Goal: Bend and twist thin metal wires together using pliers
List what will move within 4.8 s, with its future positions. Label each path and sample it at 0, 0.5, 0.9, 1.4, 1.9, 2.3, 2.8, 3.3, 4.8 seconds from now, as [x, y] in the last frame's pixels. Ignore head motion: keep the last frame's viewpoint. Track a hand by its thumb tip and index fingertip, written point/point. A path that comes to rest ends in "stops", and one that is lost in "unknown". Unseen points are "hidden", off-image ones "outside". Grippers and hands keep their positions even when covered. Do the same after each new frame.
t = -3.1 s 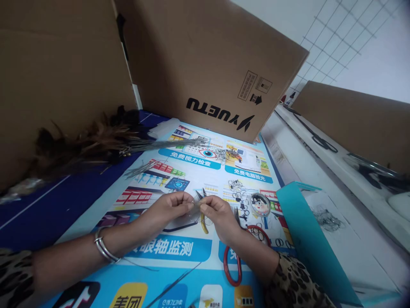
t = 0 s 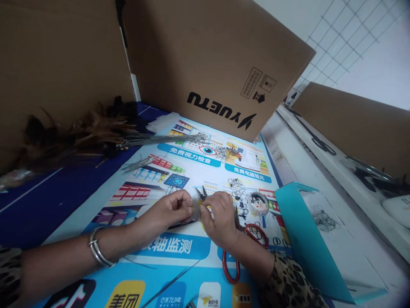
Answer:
left hand: [195, 208]/[189, 208] [193, 200]/[187, 204] [196, 200]/[187, 203] [196, 202]/[188, 205] [199, 200]/[190, 206] [194, 194]/[187, 201] [196, 197]/[188, 204] [196, 196]/[190, 204] [196, 208]/[197, 198]

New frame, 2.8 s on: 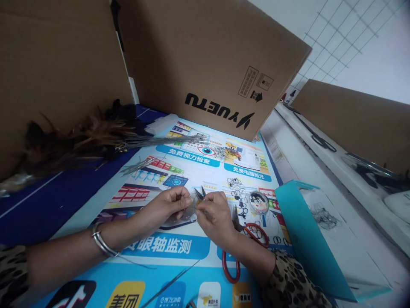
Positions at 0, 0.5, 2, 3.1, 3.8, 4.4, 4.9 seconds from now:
yellow-handled needle-nose pliers: [202, 198] [202, 198] [202, 198] [202, 198] [211, 201] stops
looped thin metal wire bundle: [191, 210] [191, 210] [193, 212] [193, 210] [186, 206] stops
left hand: [194, 197]/[186, 204] [193, 196]/[188, 204] [194, 208]/[195, 198] [193, 205]/[194, 198] [185, 195]/[189, 192] stops
right hand: [199, 210]/[196, 210] [200, 207]/[198, 209] [203, 206]/[204, 213] [211, 202]/[212, 197] [209, 216]/[208, 200] [208, 206]/[210, 198] [207, 211]/[210, 201]

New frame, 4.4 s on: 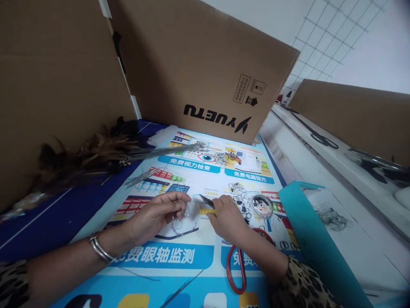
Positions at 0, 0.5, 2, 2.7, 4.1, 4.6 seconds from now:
left hand: [184, 203]/[189, 201] [184, 201]/[188, 198] [189, 209]/[192, 201] [186, 204]/[185, 208] [187, 206]/[187, 213] [187, 209]/[187, 214]
right hand: [210, 213]/[212, 205] [209, 218]/[211, 208] [204, 220]/[209, 213] stops

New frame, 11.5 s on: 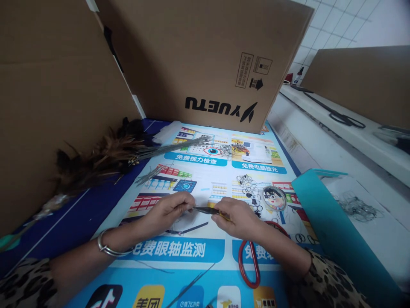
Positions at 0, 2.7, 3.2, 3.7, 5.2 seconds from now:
yellow-handled needle-nose pliers: [218, 212] [223, 202] stops
looped thin metal wire bundle: [189, 216] [183, 199] [182, 202] [183, 200] [165, 187]
left hand: [190, 204]/[192, 210] [185, 189]/[186, 190] [182, 190]/[184, 188] [183, 188]/[185, 190] [165, 172]/[168, 171]

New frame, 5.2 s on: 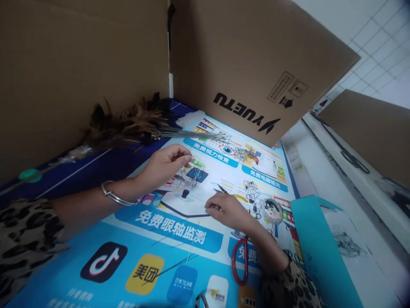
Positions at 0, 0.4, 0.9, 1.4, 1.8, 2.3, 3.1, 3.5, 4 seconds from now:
looped thin metal wire bundle: [186, 171] [178, 160] [179, 161] [183, 168] [190, 179] [190, 181] [193, 184] [197, 189] [200, 195]
short thin metal wires: hidden hidden hidden [197, 188] [207, 201] [203, 200] [210, 193] [213, 184] [210, 186]
left hand: [191, 158]/[192, 158] [182, 148]/[183, 147] [184, 150]/[184, 150] [187, 155]/[187, 156] [192, 167]/[193, 169] [193, 170]/[194, 172] [196, 175]/[199, 177] [195, 185]/[202, 182] [199, 191]/[204, 185]
right hand: [208, 210]/[206, 211] [212, 193]/[209, 190] [206, 173]/[206, 175] [204, 187]/[197, 186] [210, 197]/[208, 198] [210, 198]/[209, 200] [215, 194]/[212, 193] [217, 190]/[215, 186] [217, 191]/[212, 189]

